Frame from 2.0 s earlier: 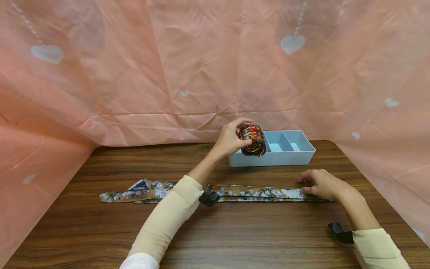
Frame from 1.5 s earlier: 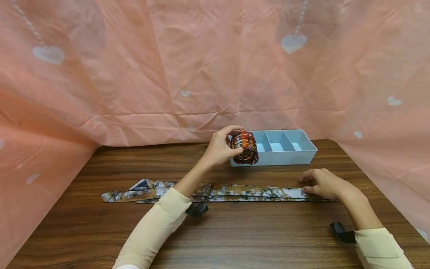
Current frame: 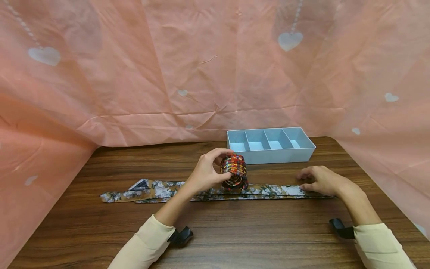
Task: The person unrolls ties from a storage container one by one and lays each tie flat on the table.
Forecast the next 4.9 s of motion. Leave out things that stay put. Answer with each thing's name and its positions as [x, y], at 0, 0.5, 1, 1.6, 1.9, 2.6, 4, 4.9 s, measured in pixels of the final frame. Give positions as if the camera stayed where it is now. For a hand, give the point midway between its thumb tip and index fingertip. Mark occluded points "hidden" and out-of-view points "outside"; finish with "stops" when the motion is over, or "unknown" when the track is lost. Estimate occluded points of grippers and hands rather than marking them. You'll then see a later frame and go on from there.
red multicolored checked tie: [234, 172] [232, 181] [230, 188] [228, 189] [230, 190] [233, 198] [236, 205] [233, 203]
left hand: [237, 164] [235, 172] [232, 178] [233, 179] [235, 182] [238, 191] [227, 184] [222, 197]
right hand: [302, 184] [302, 184] [301, 184] [290, 181] [267, 181] [245, 189] [242, 195] [241, 201]

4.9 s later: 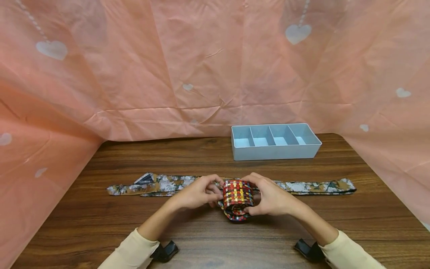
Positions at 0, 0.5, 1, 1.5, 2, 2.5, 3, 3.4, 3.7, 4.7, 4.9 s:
red multicolored checked tie: [236, 199] [236, 198] [233, 202] [233, 204] stops
left hand: [226, 192] [228, 192] [225, 195] [230, 196] [230, 196] [222, 196] [218, 202] [215, 205] [213, 206] [210, 207] [210, 204]
right hand: [245, 196] [243, 197] [241, 200] [239, 202] [240, 201] [244, 201] [246, 201] [249, 205] [249, 205] [249, 199] [249, 199]

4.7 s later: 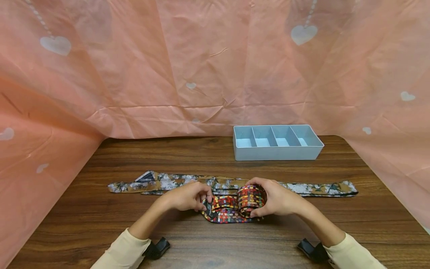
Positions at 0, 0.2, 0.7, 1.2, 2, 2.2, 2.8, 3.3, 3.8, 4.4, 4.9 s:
left hand: [211, 207] [211, 204] [213, 198] [208, 201] stops
right hand: [251, 200] [251, 200] [251, 200] [251, 200] [251, 199] [253, 199] [260, 199] [261, 199] [260, 200] [262, 200] [266, 201]

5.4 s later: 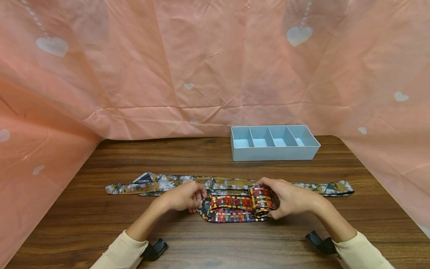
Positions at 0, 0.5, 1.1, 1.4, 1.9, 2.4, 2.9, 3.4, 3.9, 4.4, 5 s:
red multicolored checked tie: [243, 205] [245, 206] [247, 206] [249, 206] [249, 206] [250, 207] [250, 207] [252, 207] stops
right hand: [264, 200] [273, 199] [279, 199] [281, 201] [280, 203] [277, 204] [278, 203] [284, 205] [289, 205] stops

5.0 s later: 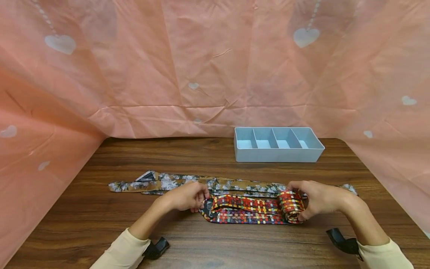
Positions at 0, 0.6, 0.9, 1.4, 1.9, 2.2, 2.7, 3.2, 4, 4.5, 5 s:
right hand: [295, 207] [284, 205] [284, 203] [285, 202] [290, 200] [292, 201] [293, 201] [293, 202] [301, 202] [305, 203] [303, 207]

